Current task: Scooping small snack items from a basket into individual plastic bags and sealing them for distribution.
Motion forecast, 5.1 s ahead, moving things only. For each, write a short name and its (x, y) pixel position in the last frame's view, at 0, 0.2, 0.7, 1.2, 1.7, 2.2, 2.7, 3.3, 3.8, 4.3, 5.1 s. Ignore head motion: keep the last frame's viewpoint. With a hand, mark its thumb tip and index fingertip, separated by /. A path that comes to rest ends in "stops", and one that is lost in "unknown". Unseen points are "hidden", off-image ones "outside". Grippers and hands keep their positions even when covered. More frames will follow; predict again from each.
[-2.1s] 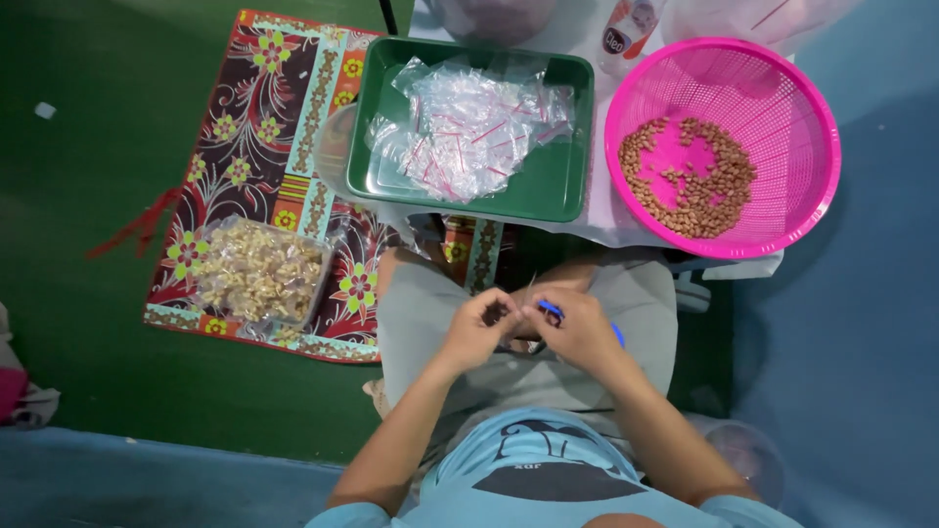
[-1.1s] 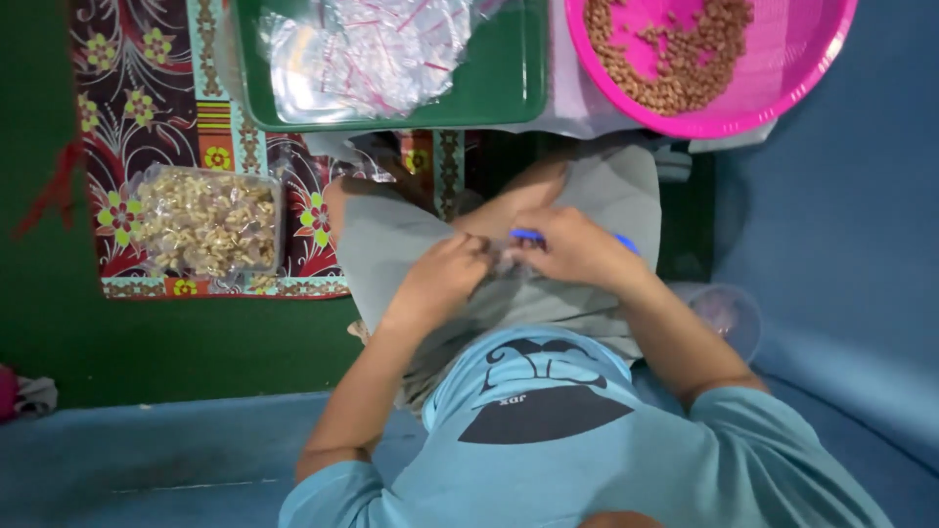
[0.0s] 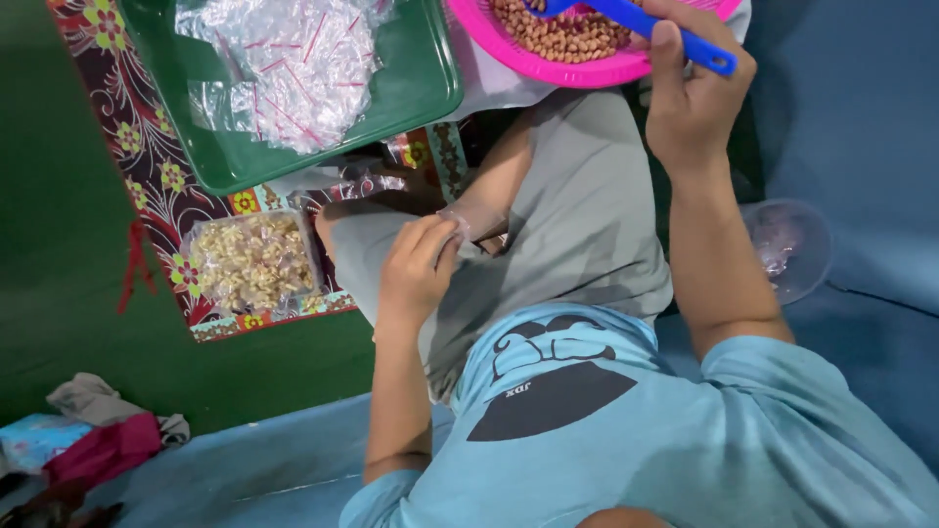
blue plastic ladle: (624, 13) (647, 16) (475, 150) (454, 162) (460, 154) (464, 151) outside (505, 214) (523, 215) (502, 210) outside
small clear zip bag: (456, 226) (440, 207) (391, 166) (389, 168) (381, 179) (380, 186) (431, 206) (464, 231) (473, 228) (464, 231) outside
left hand: (455, 239)/(453, 223) (440, 226)/(435, 216) (406, 178)/(376, 164) (398, 180)/(368, 175) (394, 188)/(360, 176) (393, 193)/(362, 184) (430, 216)/(426, 199) (474, 232)/(464, 235) (470, 232)/(465, 213) (457, 234)/(453, 231) (462, 261)/(456, 243)
right hand: (660, 27)/(646, 6) (696, 35)/(673, 7) (541, 187)/(528, 161) (515, 192)/(502, 173) (531, 193)/(525, 165) (542, 172)/(529, 150) (636, 34)/outside (479, 241)/(471, 193) (480, 228)/(479, 217) (467, 229)/(478, 227) outside

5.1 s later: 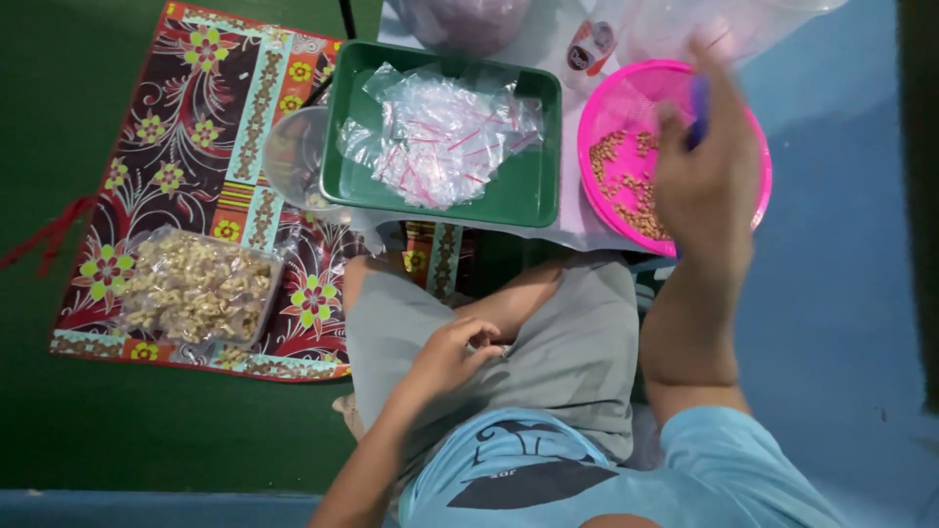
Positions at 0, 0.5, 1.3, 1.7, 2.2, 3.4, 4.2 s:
blue plastic ladle: (698, 111) (562, 313) (591, 356) (592, 359) (563, 323) (558, 316) (542, 322)
small clear zip bag: hidden hidden (406, 184) (398, 183) (457, 248) (500, 297) (498, 324)
left hand: (494, 354)/(495, 337) (460, 272)/(456, 264) (413, 188)/(411, 187) (400, 188)/(395, 182) (468, 246)/(463, 240) (480, 301)/(479, 297) (497, 323)/(491, 323)
right hand: (669, 112)/(696, 52) (543, 327)/(536, 311) (527, 355)/(527, 340) (533, 357)/(530, 342) (523, 338)/(529, 288) (511, 317)/(520, 308) (513, 330)/(521, 333)

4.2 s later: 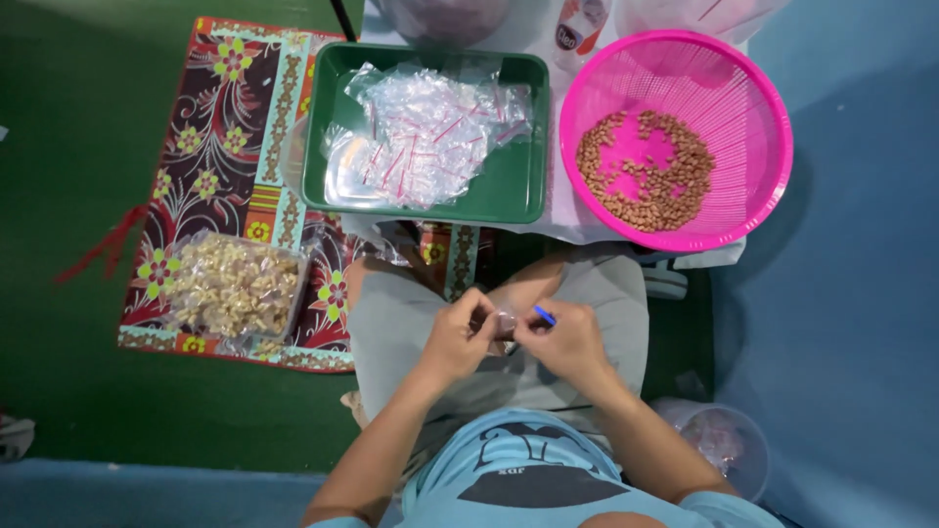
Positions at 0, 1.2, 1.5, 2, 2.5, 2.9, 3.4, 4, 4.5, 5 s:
blue plastic ladle: (547, 317) (658, 190) (642, 201) (674, 198) (681, 199) (648, 223) (520, 285) (628, 315) (563, 325) (558, 332)
small clear zip bag: (502, 321) (483, 321) (481, 320) (480, 311) (474, 310) (466, 280) (458, 268) (474, 291) (504, 328) (505, 331)
left hand: (500, 320)/(495, 321) (478, 331)/(484, 317) (478, 330)/(482, 319) (476, 320)/(480, 309) (472, 320)/(476, 311) (461, 295)/(464, 283) (462, 276)/(448, 268) (475, 298)/(467, 289) (495, 326)/(502, 314) (496, 331)/(498, 323)
right hand: (518, 326)/(525, 329) (666, 206)/(673, 190) (662, 218)/(661, 203) (694, 216)/(698, 202) (700, 219)/(703, 204) (692, 248)/(685, 231) (556, 326)/(552, 309) (661, 325)/(630, 315) (520, 323)/(521, 317) (520, 333)/(521, 323)

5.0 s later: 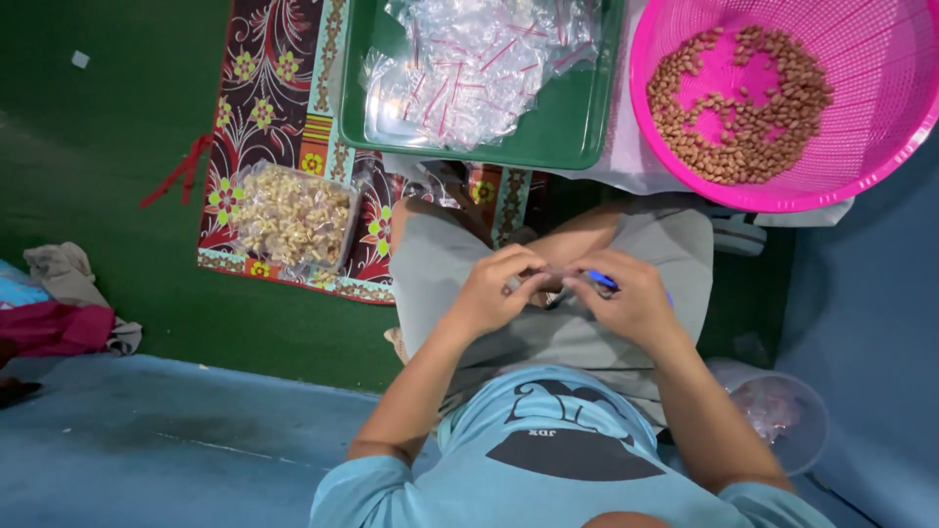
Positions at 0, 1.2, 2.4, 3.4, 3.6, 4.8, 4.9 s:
blue plastic ladle: (613, 285) outside (606, 276) (612, 264) (625, 266) (616, 285) (618, 282)
small clear zip bag: (555, 279) outside hidden hidden hidden hidden hidden
small clear zip bag: hidden hidden (439, 78) (540, 255) (548, 246) (547, 267) (550, 270)
left hand: (545, 277)/(548, 269) (544, 305)/(551, 291) (439, 90)/(442, 89) (526, 264)/(522, 238) (529, 255)/(527, 241) (540, 275)/(539, 268) (542, 293)/(543, 282)
right hand: (571, 282)/(572, 271) outside (577, 291)/(580, 276) (568, 263)/(579, 248) (573, 256)/(591, 247) (561, 275)/(569, 278) (561, 276)/(571, 281)

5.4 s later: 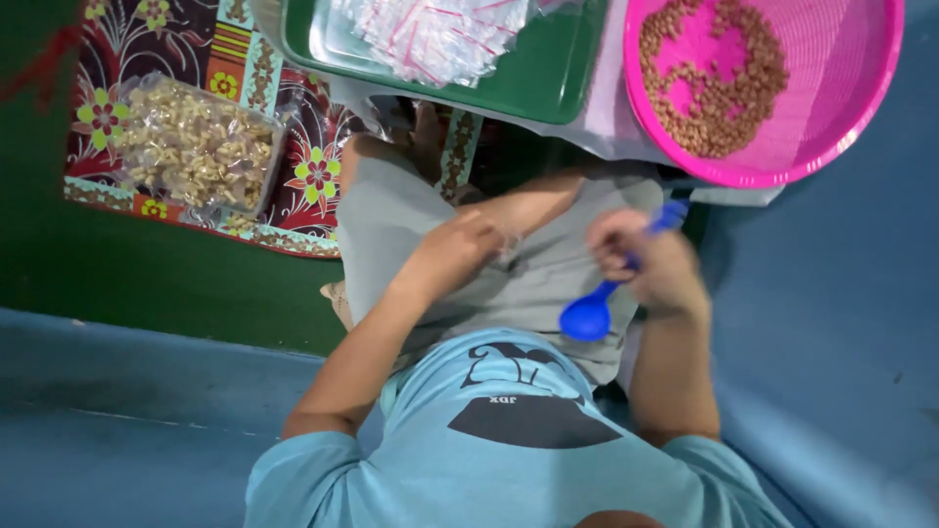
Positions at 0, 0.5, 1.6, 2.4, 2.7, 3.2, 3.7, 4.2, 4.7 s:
blue plastic ladle: (624, 273) (791, 138) (749, 132) (556, 189) (628, 247) (579, 233) (564, 248) (640, 245) outside
small clear zip bag: (505, 239) (503, 237) (504, 183) (471, 160) (479, 186) (521, 234) (524, 240) (623, 181) outside
left hand: (497, 255)/(495, 244) (491, 246)/(500, 233) (498, 198)/(497, 188) (477, 175)/(465, 155) (501, 199)/(482, 197) (508, 237)/(514, 226) (523, 241)/(521, 230) (531, 240)/(525, 212) (518, 272)/(522, 260)
right hand: (626, 252)/(599, 241) (783, 149)/(802, 130) (803, 177)/(793, 151) (594, 266)/(594, 242) (627, 220)/(606, 219) (530, 239)/(534, 225) (528, 241)/(533, 234) (635, 191)/(640, 205) outside

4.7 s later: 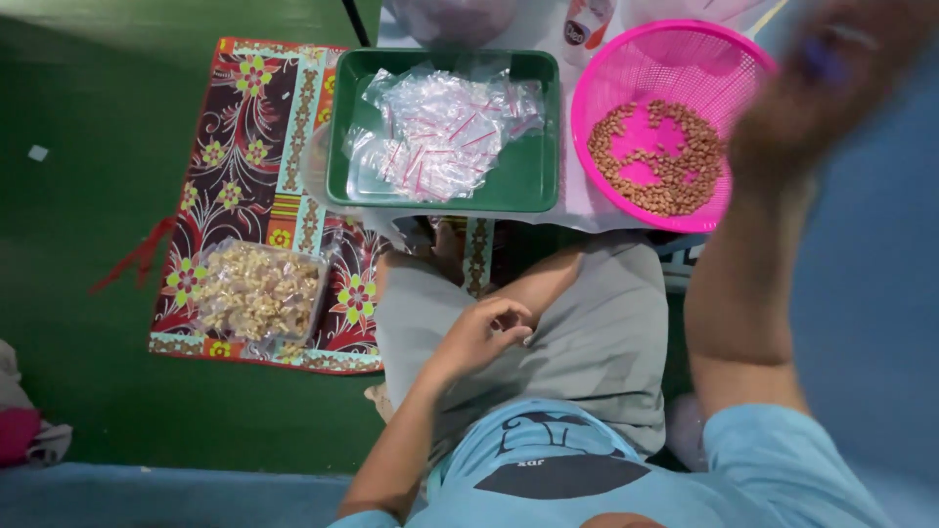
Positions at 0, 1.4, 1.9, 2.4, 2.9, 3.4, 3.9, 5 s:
blue plastic ladle: (819, 66) (573, 348) (582, 349) (567, 332) (577, 326) (572, 316) (548, 314) (581, 325)
small clear zip bag: hidden (413, 171) (394, 178) (506, 304) (514, 296) (507, 314) (504, 316) (519, 316)
left hand: (525, 334)/(526, 324) (406, 183)/(412, 168) (389, 197)/(397, 169) (510, 308)/(513, 298) (501, 308)/(490, 282) (502, 312)/(505, 305) (505, 316)/(501, 313) (521, 336)/(509, 330)
right hand: (822, 18)/outside (506, 356)/(510, 338) (513, 354)/(516, 336) (520, 305)/(527, 298) (533, 302)/(537, 296) (511, 317)/(510, 310) (504, 324)/(513, 308) (529, 315)/(545, 320)

